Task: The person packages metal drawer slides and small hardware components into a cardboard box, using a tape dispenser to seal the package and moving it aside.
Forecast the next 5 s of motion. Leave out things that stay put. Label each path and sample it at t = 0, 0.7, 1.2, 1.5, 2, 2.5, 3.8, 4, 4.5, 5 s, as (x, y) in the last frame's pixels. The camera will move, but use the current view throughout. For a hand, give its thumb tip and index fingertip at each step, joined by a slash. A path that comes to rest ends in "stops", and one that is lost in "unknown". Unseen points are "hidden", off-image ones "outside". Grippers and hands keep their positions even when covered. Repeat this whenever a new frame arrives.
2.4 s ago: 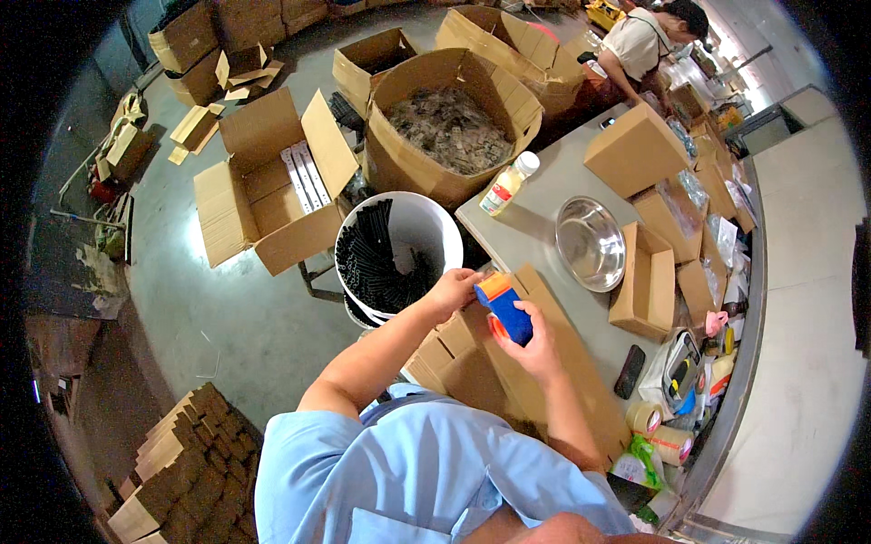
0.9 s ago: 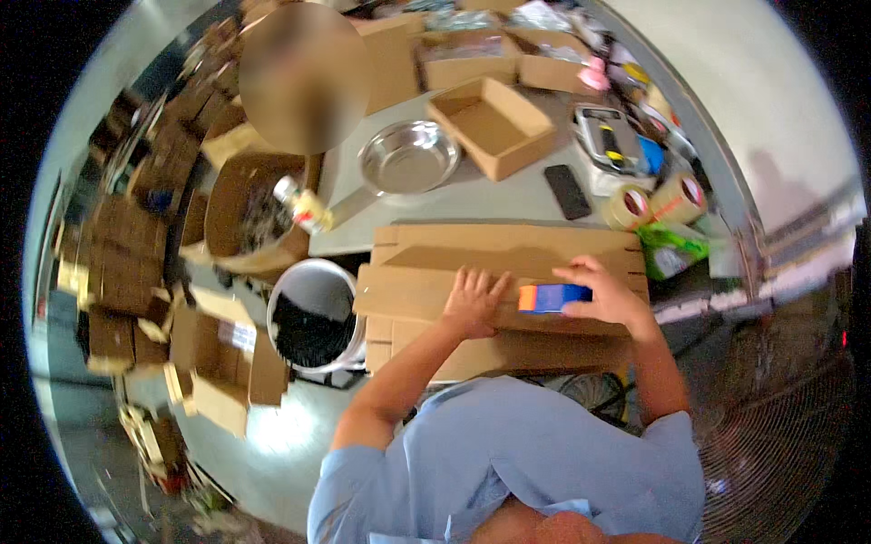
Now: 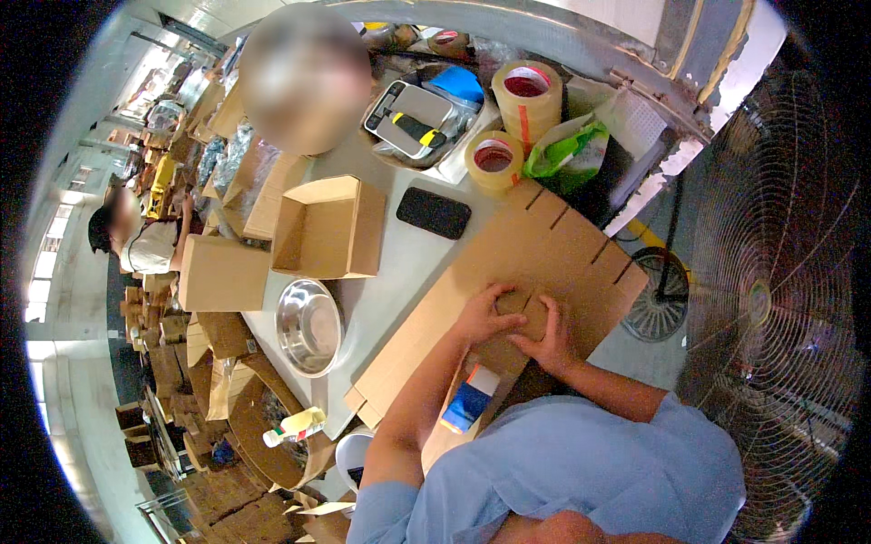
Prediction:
blue and orange tape dispenser: (470, 400) (468, 405) (557, 278) (555, 273) (553, 261) hidden (548, 280) stops
long narrow cardboard box: (483, 381) (479, 398) (480, 393) (478, 392) (474, 400) (487, 414) (475, 479) (520, 494) (682, 540) hidden
left hand: (521, 323)/(514, 288) (525, 319)/(518, 316) (519, 302)/(517, 314) (523, 314)/(516, 310) (516, 317)/(513, 305) (566, 344)/(539, 302) (400, 447)/(403, 432) (438, 429)/(446, 414) (606, 473)/(609, 468) outside/(747, 534)
right hand: (511, 338)/(541, 298) (488, 398)/(479, 379) (564, 264)/(567, 246) (562, 261)/(558, 237) (553, 262)/(565, 233) (520, 245)/(529, 227) (579, 408)/(582, 401) (630, 467)/(629, 461) outside outside

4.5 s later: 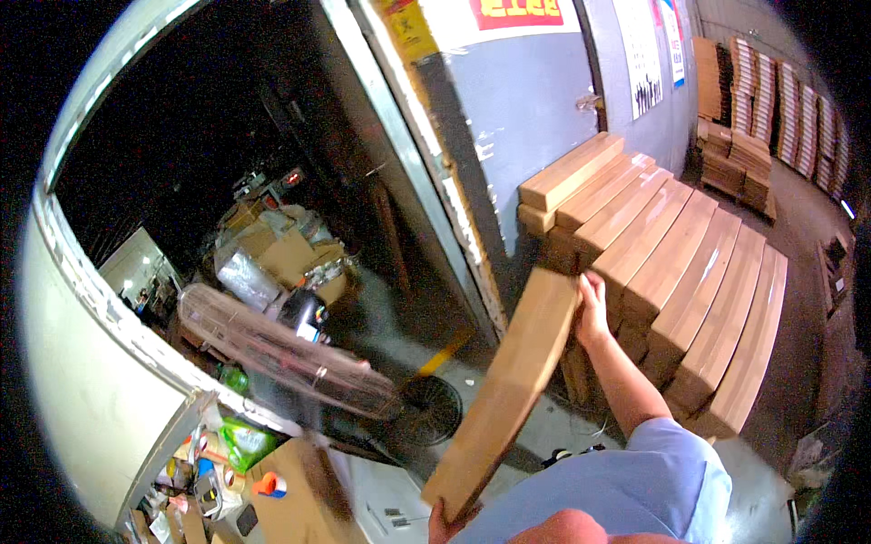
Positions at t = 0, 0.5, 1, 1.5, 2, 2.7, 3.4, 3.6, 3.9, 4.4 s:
blue and orange tape dispenser: (269, 486) (269, 486) (269, 486) (269, 486) (269, 486) (259, 534) outside stops
long narrow cardboard box: (506, 388) (596, 181) (596, 181) hidden hidden hidden hidden hidden hidden hidden
flat slotted cardboard box blank: (299, 503) (299, 503) (299, 503) (299, 503) (299, 503) (299, 503) outside outside outside outside
left hand: (436, 487)/(451, 481) (568, 250)/(566, 256) (471, 518)/(470, 513) outside outside outside outside stops
right hand: (582, 281)/(583, 275) (587, 275)/(591, 262) (559, 232)/(571, 198) (526, 244)/(530, 226) (406, 498)/(394, 490) (278, 527)/(275, 532) (303, 529)/(283, 536) (303, 528)/(277, 534) (297, 533)/(275, 530) (285, 541)/(270, 537)

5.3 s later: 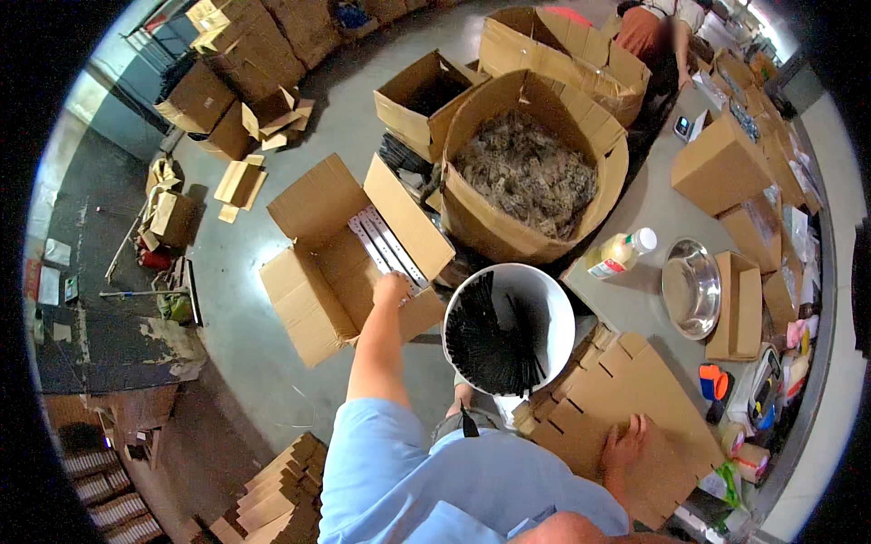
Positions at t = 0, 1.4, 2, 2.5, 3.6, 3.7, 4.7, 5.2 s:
white metal drawer slide: (370, 250) (591, 438) (592, 439) (592, 436) (594, 440) (594, 440) (617, 415) (635, 401)
bundle of black rods: hidden hidden (495, 306) (451, 315) (639, 432) (637, 426) (648, 428) (648, 428)
left hand: (402, 275)/(395, 278) (485, 296)/(487, 289) (457, 286)/(450, 285) (383, 352)/(382, 354) (587, 400)/(606, 394) (604, 399)/(622, 395) outside/(689, 541) outside
right hand: (616, 429)/(635, 417) (609, 448)/(624, 443) (605, 446)/(620, 443) (603, 443)/(617, 439) (670, 467)/(685, 469) (668, 460)/(683, 459) (630, 435)/(641, 426) (639, 428)/(657, 407)

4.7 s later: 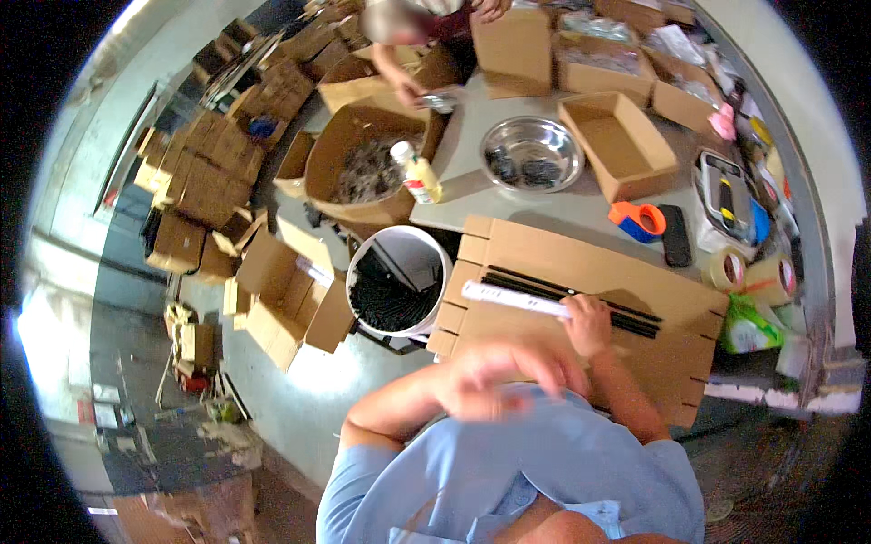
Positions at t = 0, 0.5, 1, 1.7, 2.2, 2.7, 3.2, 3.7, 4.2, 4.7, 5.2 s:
white metal drawer slide: (517, 301) (538, 280) (546, 286) stops
clear bag of black casters: (506, 167) (506, 167) (517, 174) (592, 279) (628, 333) stops
clear bag of black casters: (540, 173) (540, 173) (526, 166) (639, 295) (652, 322) (650, 335) stops
clear bag of dark parts: hidden hidden hidden hidden hidden hidden (541, 180) (531, 153) (582, 311) (679, 346) (674, 345)
small clear bag of metal hardware: hidden (527, 148) (527, 148) (527, 148) (527, 148) (527, 148) (520, 155) (515, 143) (585, 267) (557, 326) (585, 359)
left hand: (525, 392)/(556, 373) (482, 427)/(550, 441) (526, 188)/(524, 174) (582, 299)/(577, 270) (588, 372)/(600, 336) (570, 314)/(577, 282) (544, 172)/(512, 152) (532, 159)/(511, 152) (562, 280)/(574, 289) (540, 319)/(525, 335) (574, 361)/(566, 364)
right hand: (562, 318)/(564, 303) (572, 308)/(581, 277) (554, 185)/(547, 168) (636, 323)/(651, 305) (635, 328)/(647, 316) (658, 327)/(667, 319) (679, 329)/(692, 330) (677, 327)/(688, 330) (562, 324)/(590, 291) (688, 340)/(702, 329) (596, 340)/(600, 324)

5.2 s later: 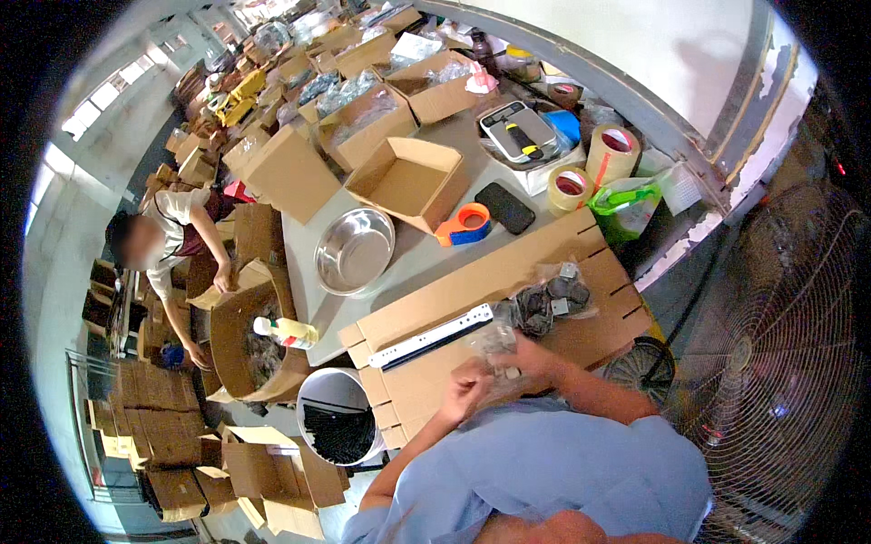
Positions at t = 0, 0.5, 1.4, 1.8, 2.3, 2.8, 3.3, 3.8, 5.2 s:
flat slotted cardboard box blank: (494, 326) (497, 335) (484, 330) (475, 334) (481, 331) (496, 332) (493, 331) (476, 332) (498, 315)
small clear bag of metal hardware: (498, 370) (476, 384) (473, 375) (482, 363) (488, 360) (502, 367) (499, 367) (469, 376) (507, 354)
black metal handle: hidden hidden hidden hidden hidden (381, 251) (388, 250) (395, 254) (361, 271)
left hand: (489, 380)/(485, 386) (461, 427)/(457, 384) (442, 412)/(451, 371) (450, 390)/(447, 377) (380, 315)/(372, 306) (365, 258)/(364, 247) (373, 254)/(376, 253) (383, 252)/(386, 251) (369, 279)/(372, 276)
right hand: (496, 348)/(493, 333) (492, 384)/(475, 360) (504, 399)/(474, 362) (503, 377)/(494, 350) (511, 372)/(497, 348) (532, 379)/(511, 358) (524, 376)/(506, 358) (482, 396)/(475, 379) (526, 367)/(513, 347)

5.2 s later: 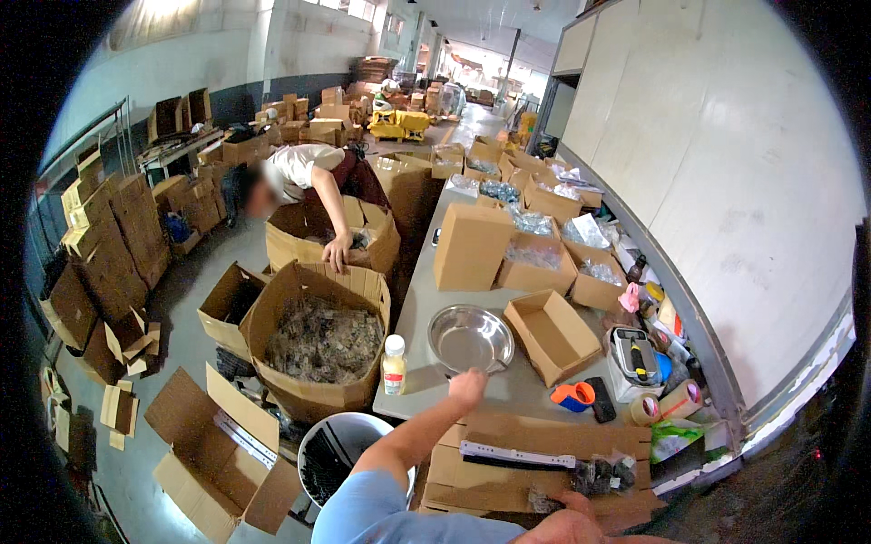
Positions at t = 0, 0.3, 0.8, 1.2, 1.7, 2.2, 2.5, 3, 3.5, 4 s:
black metal handle: (479, 370) (493, 405) stops
left hand: (480, 381)/(480, 380) (487, 419)/(492, 410) (491, 418)/(492, 410) (493, 418)/(494, 409) (492, 419)/(491, 412) (490, 417)/(490, 410) (493, 417)/(491, 411) (494, 416)/(493, 409) (490, 416)/(487, 411) (489, 416)/(484, 413)
right hand: (550, 516)/(549, 497) (550, 517)/(549, 496) (562, 489)/(554, 490) (556, 511)/(554, 496) (557, 509)/(556, 496) (553, 517)/(549, 502) stops

